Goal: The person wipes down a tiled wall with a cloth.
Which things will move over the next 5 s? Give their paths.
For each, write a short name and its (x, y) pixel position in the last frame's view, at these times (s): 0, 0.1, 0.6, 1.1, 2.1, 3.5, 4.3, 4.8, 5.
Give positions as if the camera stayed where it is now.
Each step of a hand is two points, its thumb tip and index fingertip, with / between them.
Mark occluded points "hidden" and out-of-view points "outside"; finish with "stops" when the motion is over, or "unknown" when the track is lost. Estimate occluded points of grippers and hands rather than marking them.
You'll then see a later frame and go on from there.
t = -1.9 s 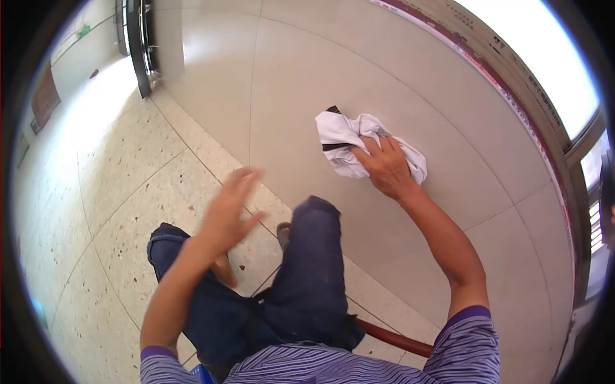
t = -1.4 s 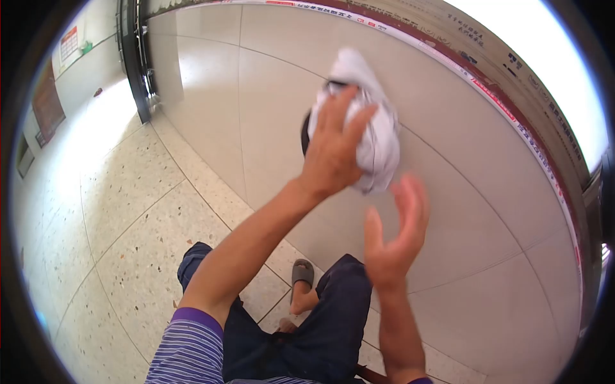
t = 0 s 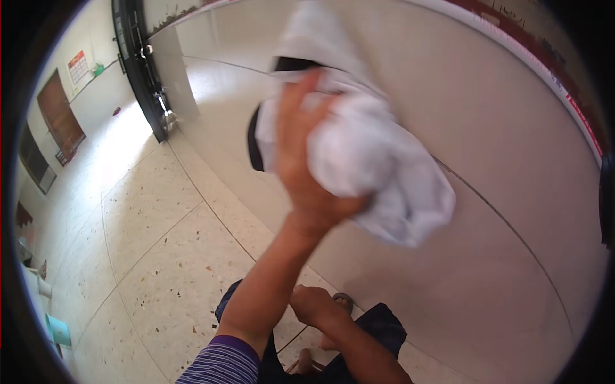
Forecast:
white cloth with black trim: (351, 139) (312, 145) (340, 203) (292, 199) (341, 241) (279, 187) (269, 138) (260, 147) (269, 143)
left hand: (372, 160)/(335, 106) (315, 137)/(278, 109) (349, 194)/(333, 173) (290, 191)/(269, 181) (330, 227)/(315, 212) (272, 173)/(260, 167) (268, 123)/(246, 117) (255, 129)/(241, 128) (267, 130)/(243, 121)
right hand: (297, 303)/(293, 299) (300, 301)/(297, 299) (276, 310)/(274, 304) (275, 310)/(274, 308) (267, 314)/(260, 305) (275, 308)/(276, 307) (270, 302)/(270, 301) (277, 304)/(275, 301) (273, 309)/(271, 307)

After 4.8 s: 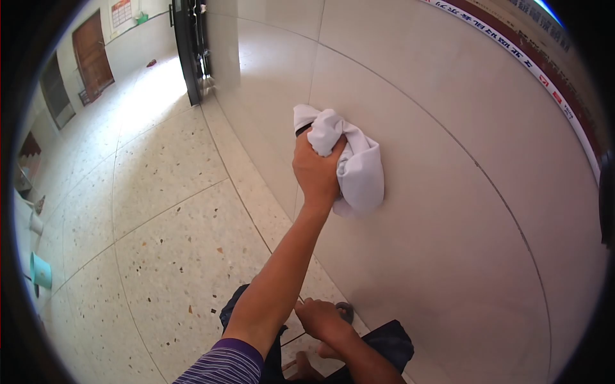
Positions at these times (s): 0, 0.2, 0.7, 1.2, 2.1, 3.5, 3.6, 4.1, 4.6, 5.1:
white cloth with black trim: (344, 156) (364, 159) (344, 136) (426, 158) (381, 75) (333, 221) (330, 211) (328, 221) (308, 183) (324, 181)
left hand: (347, 136)/(326, 127) (366, 145)/(341, 124) (349, 111)/(329, 102) (433, 164)/(430, 119) (393, 47)/(368, 32) (320, 190)/(323, 194) (317, 181)/(318, 185) (314, 191)/(319, 193) (304, 165)/(300, 162) (328, 166)/(309, 150)
right hand: (307, 314)/(304, 311) (301, 318)/(299, 315) (308, 314)/(306, 312) (312, 311)/(309, 307) (319, 305)/(316, 302) (320, 309)/(316, 304) (320, 310)/(315, 305) (318, 308)/(315, 305) (316, 311)/(314, 307) (315, 312)/(313, 309)

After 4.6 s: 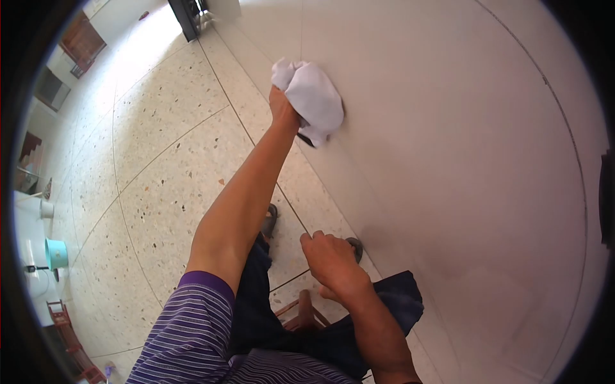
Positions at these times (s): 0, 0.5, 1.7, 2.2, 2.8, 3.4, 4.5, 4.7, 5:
white cloth with black trim: (310, 99) (326, 92) (356, 175) (392, 197) (389, 199) (452, 310) (571, 315) (480, 273) (586, 209)
left hand: (304, 78)/(302, 76) (330, 73)/(306, 56) (347, 136)/(354, 142) (402, 187)/(400, 171) (409, 205)/(417, 173) (396, 338)/(450, 312) (262, 270)/(269, 251) (249, 275)/(255, 255) (245, 267)/(251, 244)
right hand: (315, 253)/(313, 248) (313, 255)/(311, 251) (320, 251)/(315, 244) (317, 246)/(312, 238) (396, 234)/(399, 226) (466, 312)/(477, 293) (547, 316)/(570, 319) (472, 277)/(488, 268) (562, 218)/(604, 197)

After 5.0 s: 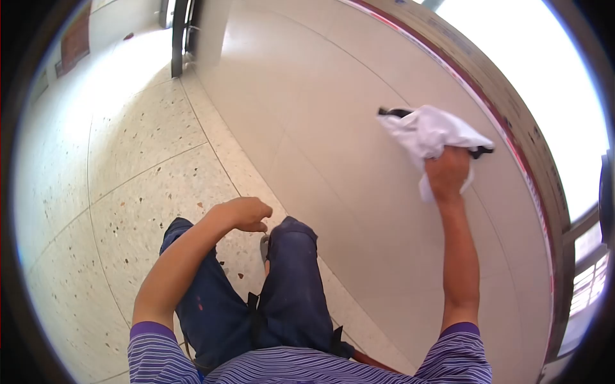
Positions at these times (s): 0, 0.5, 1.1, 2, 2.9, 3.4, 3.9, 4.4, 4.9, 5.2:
white cloth with black trim: (434, 137) (352, 90) (302, 55) (198, 147) (201, 146) (191, 147) (200, 149) (191, 135) (221, 130) (275, 109)
red-brown wooden chair: (370, 362) hidden hidden hidden (246, 284) (313, 283) (258, 280) (216, 274) hidden hidden
left hand: (263, 229)/(265, 216) (234, 212)/(229, 203) (222, 204)/(218, 199) (187, 137)/(195, 128) (195, 136)/(196, 138) (182, 134)/(184, 128) (189, 136)/(188, 135) (187, 125)/(193, 126) (213, 130)/(215, 113) (220, 146)/(222, 115)
right hand: (426, 145)/(440, 130) (354, 95)/(351, 81) (303, 58)/(301, 52) (276, 202)/(274, 205) (250, 269)/(248, 267) (253, 262)/(249, 258) (245, 272)/(241, 268) (228, 230)/(225, 230) (236, 129)/(242, 122) (280, 109)/(286, 99)

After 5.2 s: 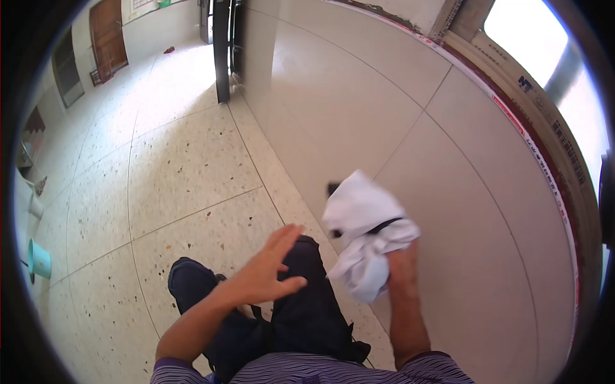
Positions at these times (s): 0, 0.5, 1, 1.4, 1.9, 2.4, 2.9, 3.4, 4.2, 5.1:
white cloth with black trim: (368, 233) (403, 116) (414, 103) (377, 124) (358, 142) (357, 221) (346, 151) (345, 175) (438, 98) (361, 164)
left hand: (301, 282)/(298, 230) (225, 252)/(225, 239) (209, 267)/(207, 258) (219, 261)/(217, 253) (216, 261)/(214, 253) (221, 262)/(219, 253) (267, 237)/(267, 229) (330, 210)/(324, 200) (427, 117)/(417, 81) (360, 166)/(354, 140)
right hand: (376, 239)/(381, 216) (408, 132)/(399, 115) (422, 126)/(412, 103) (387, 141)/(377, 123) (363, 155)/(357, 147) (355, 226)/(354, 224) (345, 162)/(343, 158) (350, 189)/(347, 181) (279, 229)/(280, 222) (367, 177)/(363, 174)

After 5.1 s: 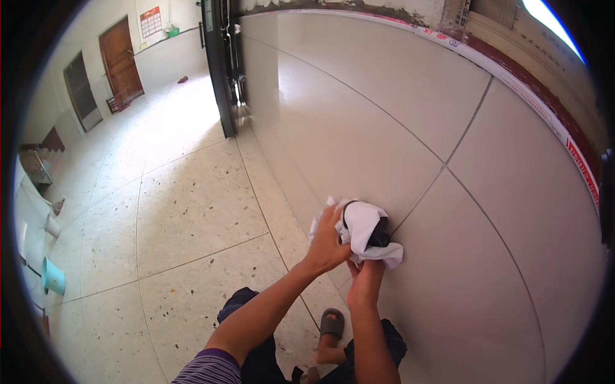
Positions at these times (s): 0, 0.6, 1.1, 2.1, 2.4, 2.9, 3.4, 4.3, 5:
white cloth with black trim: (360, 231) (375, 222) (355, 228) (356, 248) (355, 233) (359, 243) (351, 228) (342, 234) (351, 230)
left hand: (357, 236)/(349, 201) (372, 238)/(364, 199) (357, 242)/(344, 205) (366, 266)/(364, 228) (365, 253)/(361, 216) (368, 256)/(347, 220) (358, 240)/(342, 214) (345, 228)/(338, 221) (351, 231)/(339, 219)
right hand: (368, 248)/(366, 240) (351, 267)/(353, 255) (291, 295)/(298, 290) (268, 343)/(256, 329) (281, 334)/(272, 321) (277, 335)/(272, 325) (282, 327)/(276, 318) (290, 327)/(283, 322) (289, 328)/(286, 324)

